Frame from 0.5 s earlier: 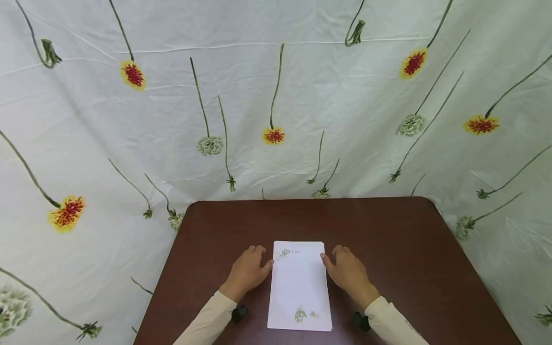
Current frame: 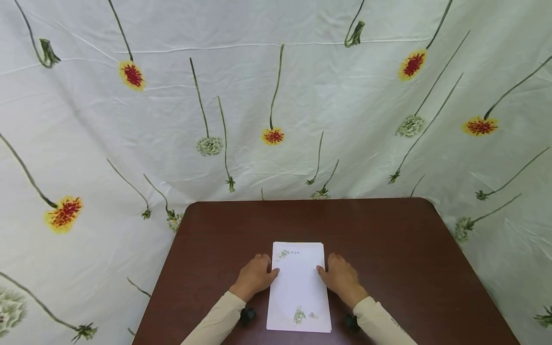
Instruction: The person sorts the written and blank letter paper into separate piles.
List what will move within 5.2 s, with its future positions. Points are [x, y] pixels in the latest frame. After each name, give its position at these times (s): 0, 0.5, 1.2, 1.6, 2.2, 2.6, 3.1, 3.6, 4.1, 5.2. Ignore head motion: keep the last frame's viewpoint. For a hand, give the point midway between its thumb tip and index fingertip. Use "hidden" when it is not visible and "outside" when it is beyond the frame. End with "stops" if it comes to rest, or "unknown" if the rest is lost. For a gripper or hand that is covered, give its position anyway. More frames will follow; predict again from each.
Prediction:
written floral letter paper: [298, 285] [298, 285] [298, 285] [299, 284] [301, 282] [298, 276] [270, 267] [242, 274] [233, 279] [232, 280]
left hand: [262, 269] [262, 269] [264, 271] [265, 272] [265, 267] [262, 261] [235, 254] [209, 259] [198, 266] [196, 271]
right hand: [313, 266] [314, 270] [312, 270] [311, 270] [312, 265] [309, 258] [283, 253] [256, 259] [249, 265] [250, 264]

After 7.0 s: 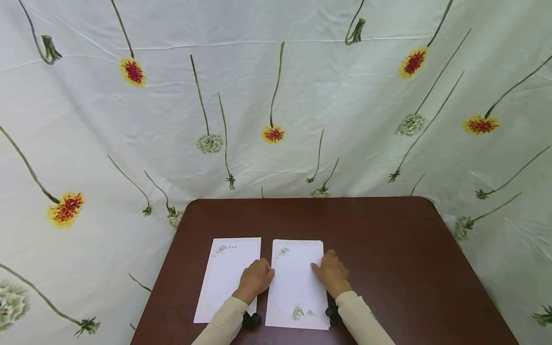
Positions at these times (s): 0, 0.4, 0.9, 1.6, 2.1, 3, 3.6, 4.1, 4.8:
blank floral letter paper: [298, 282] [299, 282] [299, 282] [304, 276] [324, 271] [359, 279] stops
left hand: [260, 271] [261, 271] [263, 269] [268, 262] [289, 258] [324, 267] [326, 272] [326, 273] [313, 265]
right hand: [310, 261] [310, 261] [311, 260] [316, 255] [336, 251] [368, 257] [373, 262] [374, 263] [368, 259]

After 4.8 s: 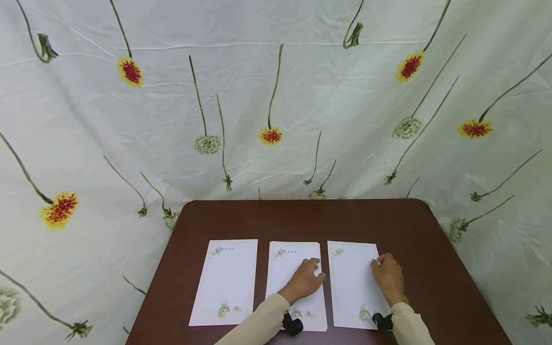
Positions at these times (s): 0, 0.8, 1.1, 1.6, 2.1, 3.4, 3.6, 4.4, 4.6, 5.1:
written floral letter paper: [295, 285] [295, 285] [295, 285] [297, 285] [296, 285] [293, 279] [291, 278] [257, 272] [244, 272] [232, 278]
left hand: [310, 266] [262, 261] [261, 264] [262, 264] [262, 262] [258, 263] [255, 262] [222, 259] [210, 261] [197, 265]
right hand: [365, 261] [319, 257] [314, 261] [309, 263] [309, 261] [306, 254] [304, 253] [272, 251] [262, 252] [249, 258]

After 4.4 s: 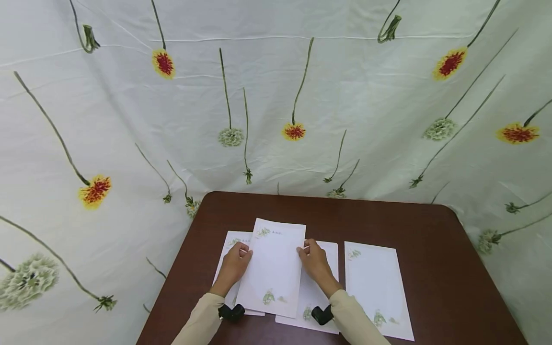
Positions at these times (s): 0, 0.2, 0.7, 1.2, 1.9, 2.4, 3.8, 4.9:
written floral letter paper: [274, 266] [262, 265] [249, 270] [244, 270] stops
left hand: [239, 251] [228, 252] [215, 254] [209, 257] [209, 259] [209, 260] [274, 264] [277, 263]
right hand: [289, 247] [279, 247] [266, 252] [262, 254] [261, 262] [261, 259] [326, 259] [325, 255]

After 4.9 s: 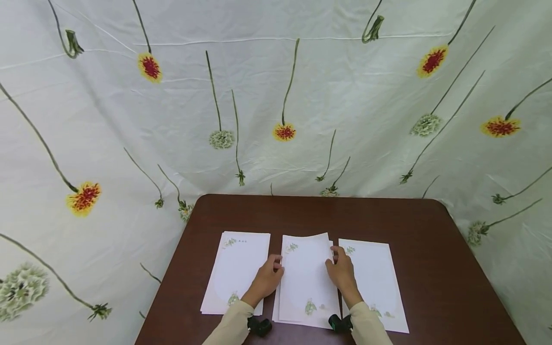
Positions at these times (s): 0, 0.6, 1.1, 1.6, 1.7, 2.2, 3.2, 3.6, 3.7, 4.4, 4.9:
blank floral letter paper: [308, 279] [310, 277] [317, 269] [337, 268] [342, 268] [361, 274] [370, 281] stops
left hand: [272, 262] [272, 260] [279, 252] [300, 250] [304, 250] [322, 253] [331, 263] [330, 266] [330, 266] [309, 258] [274, 254]
right hand: [319, 253] [320, 251] [329, 245] [350, 244] [355, 246] [375, 252] [382, 258] [382, 260] [381, 261] [366, 257] [333, 256]

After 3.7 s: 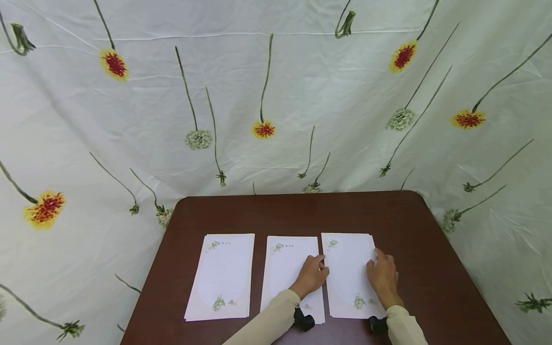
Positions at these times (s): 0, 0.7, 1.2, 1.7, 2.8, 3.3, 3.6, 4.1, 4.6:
written floral letter paper: [292, 278] [292, 278] [292, 278] [292, 278] [291, 279] [290, 278] [288, 278] [266, 268] [234, 270]
left hand: [314, 262] [294, 256] [258, 254] [255, 261] [258, 259] [257, 256] [254, 259] [233, 252] [199, 256]
right hand: [363, 254] [349, 251] [317, 252] [306, 259] [305, 256] [305, 256] [302, 254] [284, 249] [253, 249]

